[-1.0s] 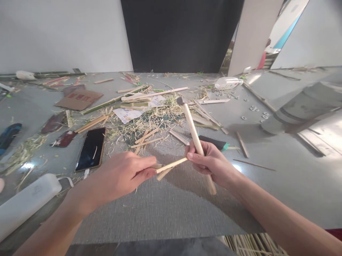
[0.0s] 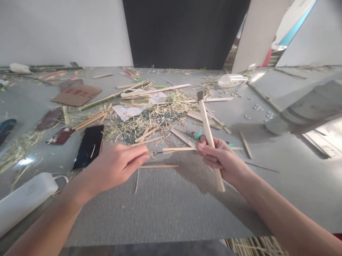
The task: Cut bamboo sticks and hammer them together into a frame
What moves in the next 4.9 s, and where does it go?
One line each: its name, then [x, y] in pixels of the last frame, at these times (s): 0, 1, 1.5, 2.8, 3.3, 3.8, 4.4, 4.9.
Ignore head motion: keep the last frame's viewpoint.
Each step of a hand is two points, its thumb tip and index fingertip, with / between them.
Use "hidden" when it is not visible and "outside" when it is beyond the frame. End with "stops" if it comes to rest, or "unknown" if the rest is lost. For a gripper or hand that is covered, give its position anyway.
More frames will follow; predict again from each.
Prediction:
wooden-handled hammer: [209, 137] [210, 135] [218, 129] [187, 157] [195, 152] [193, 156] [191, 159] [191, 159]
wooden-handled carving knife: [149, 154] [151, 155] [154, 164] [149, 161] [152, 167] [145, 159] [148, 160] [148, 159]
flat bamboo stick: [180, 149] [179, 152] [187, 154] [174, 169] [174, 164] [174, 166] [173, 168] [173, 168]
left hand: [146, 157]/[138, 166] [149, 158]/[145, 163] [152, 163]/[151, 171] [158, 162]/[158, 167] [157, 162]/[158, 168] [144, 156]/[146, 161] [147, 160]/[147, 161] [147, 159]/[147, 159]
right hand: [197, 146]/[204, 150] [195, 149]/[204, 153] [206, 146]/[213, 151] [185, 182]/[193, 183] [186, 170]/[194, 180] [187, 174]/[196, 179] [186, 179]/[195, 182] [186, 179]/[194, 181]

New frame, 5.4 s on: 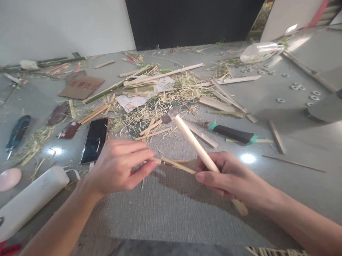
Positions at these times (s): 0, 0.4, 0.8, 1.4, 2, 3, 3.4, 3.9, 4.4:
wooden-handled hammer: [204, 155] [209, 150] [203, 154] [204, 154] [208, 151] [204, 154] stops
wooden-handled carving knife: [154, 160] [148, 149] [154, 155] [155, 156] [153, 152] [156, 156] [156, 158] [157, 158] [157, 155]
flat bamboo stick: [180, 166] [186, 158] [181, 163] stops
left hand: [157, 163]/[153, 164] [144, 149]/[148, 153] [152, 155]/[152, 157] [153, 155]/[152, 158] [154, 153]/[153, 152] [155, 155]/[154, 157] [156, 158]/[155, 159] [157, 158]/[156, 160] [157, 155]/[154, 161]
right hand: [196, 177]/[206, 183] [204, 172]/[214, 174] [197, 179]/[209, 180] [198, 182]/[210, 182] [199, 175]/[212, 181] [200, 180]/[209, 181] [200, 180]/[210, 182] [199, 178]/[210, 181] [200, 182]/[211, 181]

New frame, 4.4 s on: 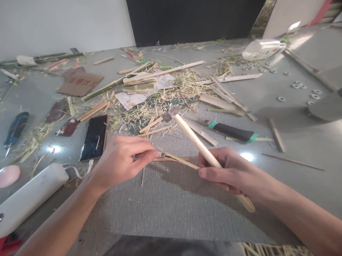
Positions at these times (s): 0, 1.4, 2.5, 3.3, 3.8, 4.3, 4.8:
wooden-handled hammer: [205, 152] [207, 152] [204, 153] [204, 151] [204, 152] [204, 151] [207, 159]
left hand: [157, 153]/[154, 159] [156, 152]/[153, 156] [158, 157]/[152, 158] [161, 157]/[156, 162] [161, 159]/[157, 162] [162, 161]/[158, 164] [170, 168]/[152, 165]
right hand: [200, 179]/[210, 179] [201, 175]/[211, 177] [199, 175]/[209, 178] [200, 176]/[210, 178] [201, 176]/[210, 179] [199, 177]/[210, 179] [191, 181]/[206, 181]

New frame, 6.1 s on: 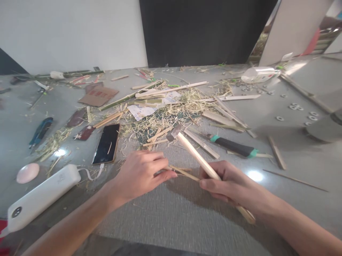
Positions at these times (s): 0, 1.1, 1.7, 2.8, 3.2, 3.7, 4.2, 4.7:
wooden-handled hammer: [207, 168] [201, 141] [191, 140] [182, 66] [175, 77] [201, 111] [191, 129] [187, 133]
wooden-handled carving knife: [167, 168] [144, 113] [140, 108] [180, 142] [177, 141] [145, 92] [146, 99] [161, 113]
flat bamboo stick: [187, 174] [181, 147] [175, 146] [177, 166] [179, 157] [182, 141] [181, 160] [176, 164]
left hand: [177, 174]/[161, 173] [174, 136]/[177, 124] [170, 131]/[177, 132] [186, 157]/[186, 158] [188, 140]/[195, 160] [145, 74]/[162, 95] [155, 88]/[166, 115] [172, 110]/[171, 133]
right hand: [198, 183]/[209, 190] [187, 161]/[194, 166] [177, 155]/[180, 159] [183, 128]/[181, 128] [177, 139]/[173, 135] [181, 134]/[186, 133] [174, 148]/[178, 147] [174, 152]/[177, 151]

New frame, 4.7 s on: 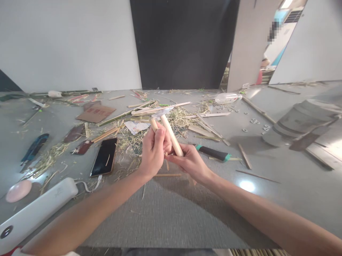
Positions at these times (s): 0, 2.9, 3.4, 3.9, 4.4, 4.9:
wooden-handled hammer: [175, 142] hidden hidden [201, 87] [183, 145] [188, 150]
wooden-handled carving knife: [156, 128] [166, 136] [170, 142] [162, 136] [154, 128] [155, 130]
flat bamboo stick: [167, 164] [166, 169] [163, 183] [168, 157] [172, 164] [172, 156]
left hand: [163, 126]/[163, 141] [174, 139]/[175, 154] [175, 142]/[176, 158] [171, 137]/[171, 146] [157, 119]/[164, 129] [159, 120]/[165, 131]

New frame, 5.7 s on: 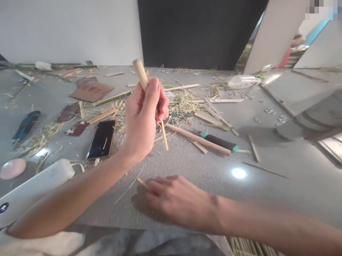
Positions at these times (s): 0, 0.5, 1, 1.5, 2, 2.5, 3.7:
wooden-handled hammer: [196, 138] [199, 119] [194, 115] [273, 33] [275, 57] [245, 88] [267, 55]
wooden-handled carving knife: [145, 84] [177, 120] [176, 128] [171, 125] [170, 126] [169, 128] [166, 125]
thin bamboo stick: [144, 185] [189, 152] stops
left hand: [162, 76]/[164, 101] [185, 120]/[182, 140] [186, 130]/[179, 147] [181, 126]/[175, 145] [181, 128]/[172, 146] stops
right hand: [151, 205]/[150, 203] [188, 131]/[193, 132] [195, 118]/[197, 124] [282, 59]/[274, 85] [297, 84]/[283, 95] [278, 92]/[277, 102] [267, 91]/[268, 105]

